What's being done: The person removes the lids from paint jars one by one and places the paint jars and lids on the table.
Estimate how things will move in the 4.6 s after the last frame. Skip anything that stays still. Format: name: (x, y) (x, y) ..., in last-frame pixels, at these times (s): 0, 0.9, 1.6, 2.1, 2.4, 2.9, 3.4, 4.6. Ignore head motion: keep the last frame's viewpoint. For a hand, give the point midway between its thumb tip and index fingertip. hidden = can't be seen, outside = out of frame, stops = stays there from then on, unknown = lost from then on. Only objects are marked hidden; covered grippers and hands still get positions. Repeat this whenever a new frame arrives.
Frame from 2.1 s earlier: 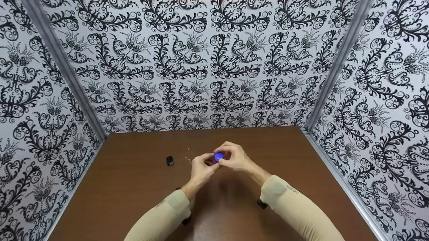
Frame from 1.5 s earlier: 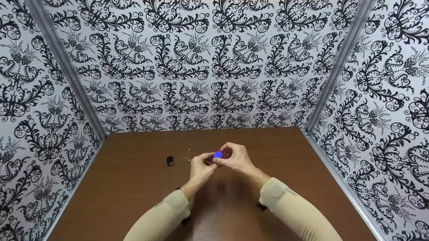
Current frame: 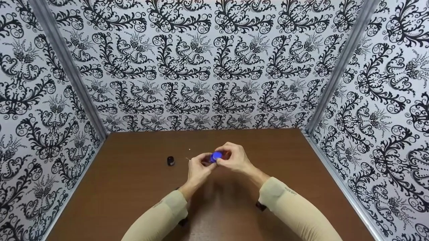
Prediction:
blue paint jar: (212, 159) (208, 156) (205, 154) (199, 154) (197, 153) (193, 154) (190, 156) (188, 158)
blue jar lid: (217, 156) (215, 162) (213, 169) (211, 172) (209, 173) (204, 178) (202, 183) (197, 189)
left hand: (218, 161) (212, 158) (209, 157) (203, 156) (200, 155) (197, 156) (194, 158) (193, 161)
right hand: (218, 158) (215, 164) (214, 171) (211, 175) (209, 176) (205, 181) (203, 186) (198, 192)

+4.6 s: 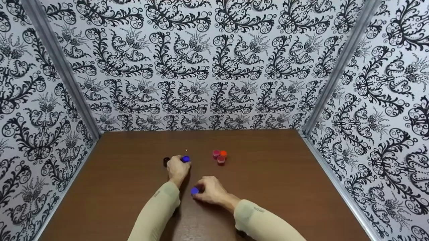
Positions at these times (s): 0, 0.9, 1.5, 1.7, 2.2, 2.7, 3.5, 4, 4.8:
left hand: (190, 162) (188, 163) (188, 159) (190, 157) (200, 158) (207, 162) (210, 168) stops
right hand: (195, 195) (195, 195) (197, 187) (200, 180) (211, 171) (221, 167) (222, 165) stops

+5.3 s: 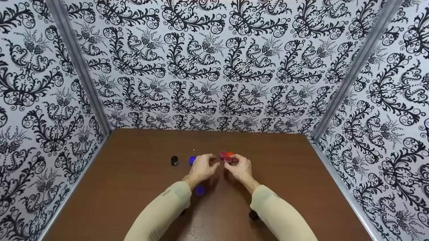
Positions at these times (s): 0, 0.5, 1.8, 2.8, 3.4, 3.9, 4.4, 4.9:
left hand: (219, 163) (226, 159) (233, 167) (233, 166) (234, 163) (233, 161) (234, 164) (231, 164)

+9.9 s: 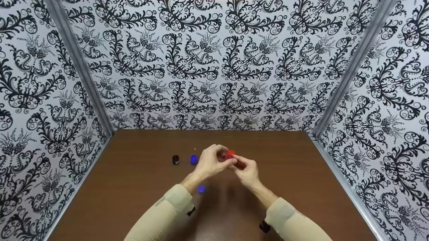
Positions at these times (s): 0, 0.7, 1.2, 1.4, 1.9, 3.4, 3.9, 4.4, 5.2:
red paint jar: (231, 160) (232, 160) (231, 160) (232, 160) (233, 160) (231, 157) (230, 156) (235, 159) (242, 165)
red jar lid: (229, 157) (230, 157) (230, 158) (230, 158) (231, 158) (221, 159) (217, 167) (222, 174) (228, 181)
left hand: (233, 159) (233, 159) (232, 160) (233, 159) (235, 160) (224, 162) (221, 169) (225, 177) (230, 183)
right hand: (230, 162) (230, 161) (230, 162) (230, 162) (230, 163) (230, 160) (229, 158) (234, 162) (242, 167)

